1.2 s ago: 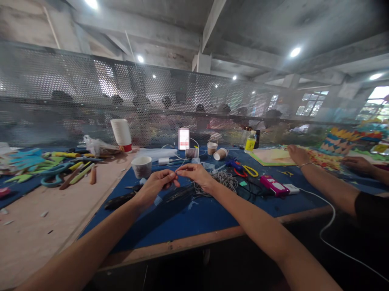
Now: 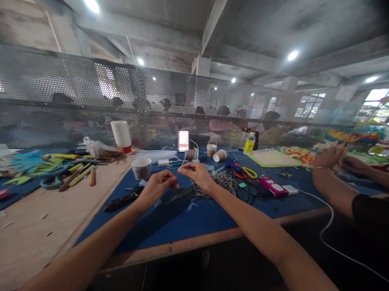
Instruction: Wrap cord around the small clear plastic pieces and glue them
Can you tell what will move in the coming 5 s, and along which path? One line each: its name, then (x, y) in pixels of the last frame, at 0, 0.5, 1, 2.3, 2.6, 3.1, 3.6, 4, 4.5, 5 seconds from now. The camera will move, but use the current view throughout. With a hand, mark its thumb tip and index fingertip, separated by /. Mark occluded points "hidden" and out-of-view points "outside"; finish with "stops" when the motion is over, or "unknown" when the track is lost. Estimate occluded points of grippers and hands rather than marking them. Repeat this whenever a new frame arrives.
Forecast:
left hand: (180, 177)/(177, 182) (180, 176)/(176, 181) (180, 177)/(176, 182) (182, 179)/(179, 184) (180, 178)/(179, 184) (181, 179)/(180, 186) (181, 179)/(180, 184) (181, 178)/(180, 184) (182, 178)/(180, 185) (180, 176)/(177, 172)

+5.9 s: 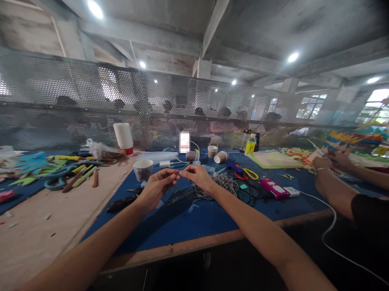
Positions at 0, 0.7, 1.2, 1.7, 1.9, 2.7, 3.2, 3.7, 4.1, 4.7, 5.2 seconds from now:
left hand: (178, 176)/(179, 172) (178, 176)/(178, 176) (181, 177)/(181, 181) (183, 179)/(180, 181) (183, 179)/(179, 183) (183, 182)/(179, 183) (184, 182)/(181, 185) (183, 182)/(180, 186) (184, 183)/(180, 186) (183, 179)/(182, 187) (183, 180)/(183, 186)

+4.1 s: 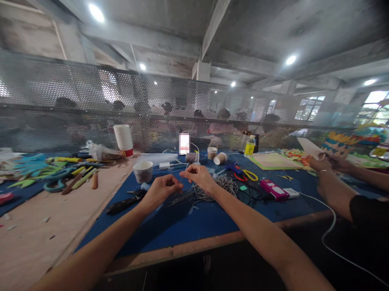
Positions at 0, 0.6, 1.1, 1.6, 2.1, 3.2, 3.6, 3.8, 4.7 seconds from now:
small clear plastic piece with cord: (181, 178) (181, 177) (180, 177) (179, 177) (179, 175) (179, 177) (183, 185) stops
left hand: (184, 185)/(180, 187) (183, 181)/(182, 188) (183, 181)/(183, 188) (183, 182)/(182, 187) (182, 179)/(181, 173) (178, 177)/(176, 180) (183, 189)/(181, 191) (180, 188)/(178, 190) (181, 191)/(179, 193)
right hand: (181, 174)/(186, 176) (182, 172)/(187, 176) (182, 173)/(187, 177) (181, 174)/(187, 178) (181, 172)/(184, 180) (181, 177)/(181, 179) (184, 184)/(184, 184) (179, 186)/(180, 186) (182, 181)/(183, 181)

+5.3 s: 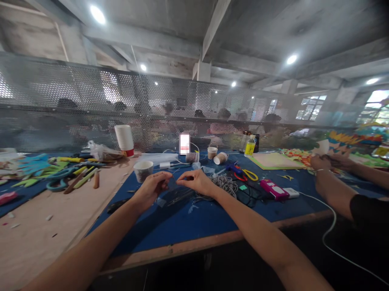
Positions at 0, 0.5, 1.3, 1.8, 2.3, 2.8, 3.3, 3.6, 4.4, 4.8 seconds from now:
left hand: (171, 176)/(172, 178) (179, 187)/(178, 190) (179, 189)/(178, 191) (172, 177)/(172, 179) (178, 182)/(178, 187) (175, 178)/(174, 183) (179, 187)/(177, 191) (176, 184)/(175, 188) (179, 184)/(177, 189) (176, 178)/(175, 181)

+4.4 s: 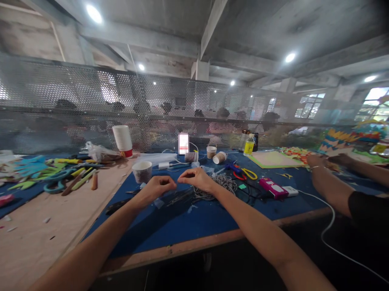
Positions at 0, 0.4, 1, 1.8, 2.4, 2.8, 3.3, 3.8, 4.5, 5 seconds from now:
left hand: (178, 184)/(176, 189) (175, 178)/(174, 181) (178, 185)/(177, 188) (174, 177)/(173, 180) (177, 182)/(175, 185) (175, 178)/(174, 179) (179, 183)/(176, 186) (177, 184)/(178, 184) (174, 179)/(174, 179) (176, 180)/(176, 181)

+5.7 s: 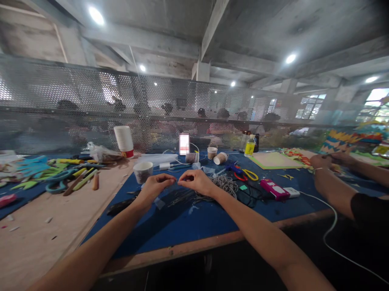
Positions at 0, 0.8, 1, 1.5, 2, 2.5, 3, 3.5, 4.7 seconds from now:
small clear plastic piece with cord: (176, 181) (179, 185) (176, 182) (179, 181) (176, 181) (179, 178) (178, 182) (179, 180) (183, 187)
left hand: (175, 180)/(176, 180) (178, 187)/(178, 189) (175, 182)/(177, 182) (176, 181)/(178, 182) (175, 181)/(177, 182) (175, 179)/(177, 178) (176, 183)/(178, 183) (176, 180)/(178, 179) (180, 189)/(182, 189)

